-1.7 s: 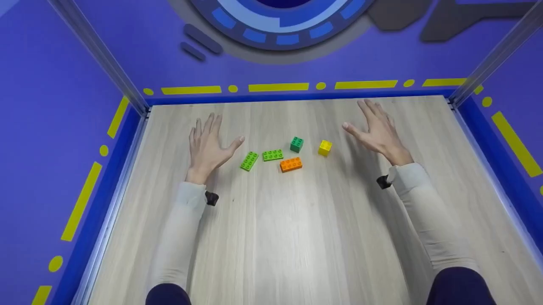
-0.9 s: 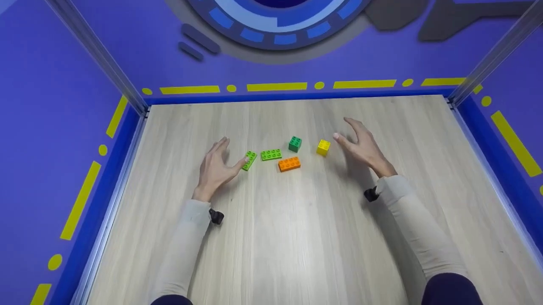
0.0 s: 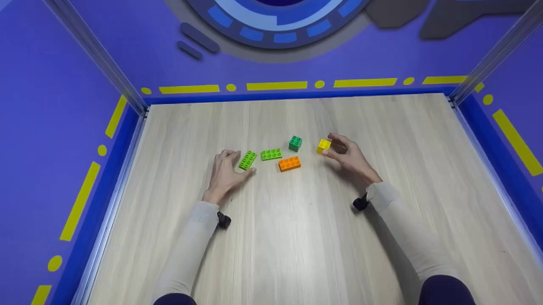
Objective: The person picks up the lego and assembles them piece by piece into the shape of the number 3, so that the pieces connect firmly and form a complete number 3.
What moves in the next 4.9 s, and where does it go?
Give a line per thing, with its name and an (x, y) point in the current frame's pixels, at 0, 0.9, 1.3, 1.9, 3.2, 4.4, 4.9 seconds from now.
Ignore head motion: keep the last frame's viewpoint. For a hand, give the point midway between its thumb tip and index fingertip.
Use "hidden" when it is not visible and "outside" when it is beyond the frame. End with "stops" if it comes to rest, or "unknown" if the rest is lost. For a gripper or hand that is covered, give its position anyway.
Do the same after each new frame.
lime green flat lego plate: (248, 160) (248, 160) (247, 160) (248, 162) (261, 175) (280, 184) (285, 186)
yellow square lego brick: (324, 147) (323, 147) (323, 147) (324, 147) (324, 151) (320, 158) (316, 164)
left hand: (250, 164) (252, 164) (251, 163) (251, 166) (264, 178) (283, 188) (288, 190)
right hand: (329, 146) (327, 149) (328, 150) (327, 150) (327, 153) (323, 161) (320, 167)

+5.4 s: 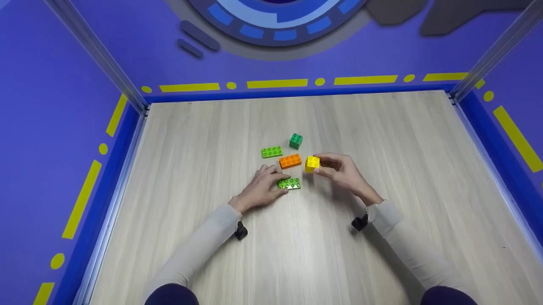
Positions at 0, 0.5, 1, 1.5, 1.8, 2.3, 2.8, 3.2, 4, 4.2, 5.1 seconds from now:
yellow square lego brick: (312, 164) (307, 169) (301, 173) (297, 175) (296, 177) stops
right hand: (316, 167) (310, 172) (304, 175) (300, 177) (299, 179) (298, 181) stops

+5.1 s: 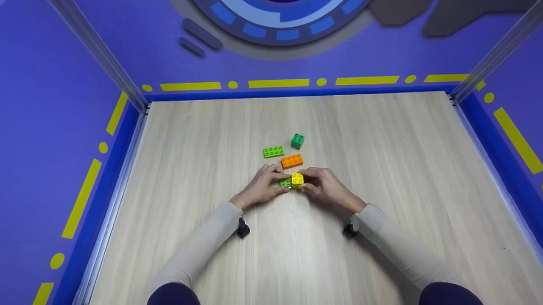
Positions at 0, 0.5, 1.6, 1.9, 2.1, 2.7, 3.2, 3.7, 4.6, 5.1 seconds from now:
orange rectangular lego brick: (292, 161) (292, 161) (292, 161) (292, 161) (292, 161) (292, 161) (292, 161) (294, 160) (300, 157) (303, 156)
right hand: (300, 183) (300, 184) (304, 166) (302, 164) (302, 163) (300, 163) (297, 163) (298, 165) (305, 160) (308, 160)

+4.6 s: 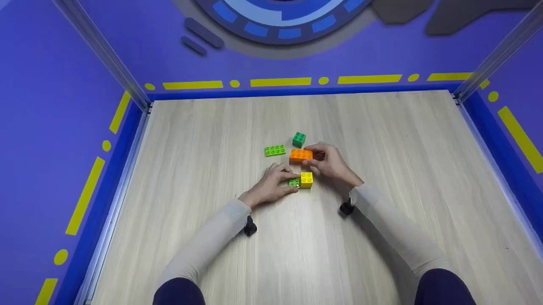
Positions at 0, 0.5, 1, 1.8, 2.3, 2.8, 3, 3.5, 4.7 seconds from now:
orange rectangular lego brick: (301, 156) (304, 155) (304, 157) (304, 163) (304, 167) (303, 169) (303, 172) stops
right hand: (306, 159) (309, 159) (310, 161) (310, 168) (309, 171) (308, 174) (307, 175) stops

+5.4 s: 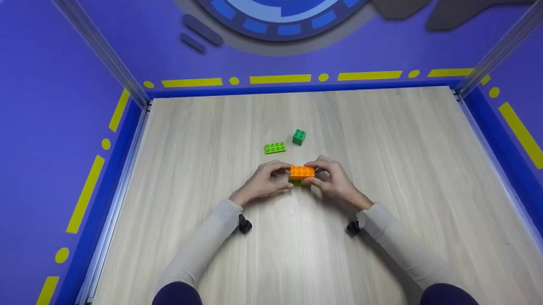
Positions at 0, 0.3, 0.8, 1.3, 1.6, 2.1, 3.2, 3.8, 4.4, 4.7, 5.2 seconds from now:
right hand: (306, 177) (306, 177) (306, 178) (305, 177) (305, 178) (306, 178) (306, 178) (309, 168) (310, 150) (309, 146) (307, 139)

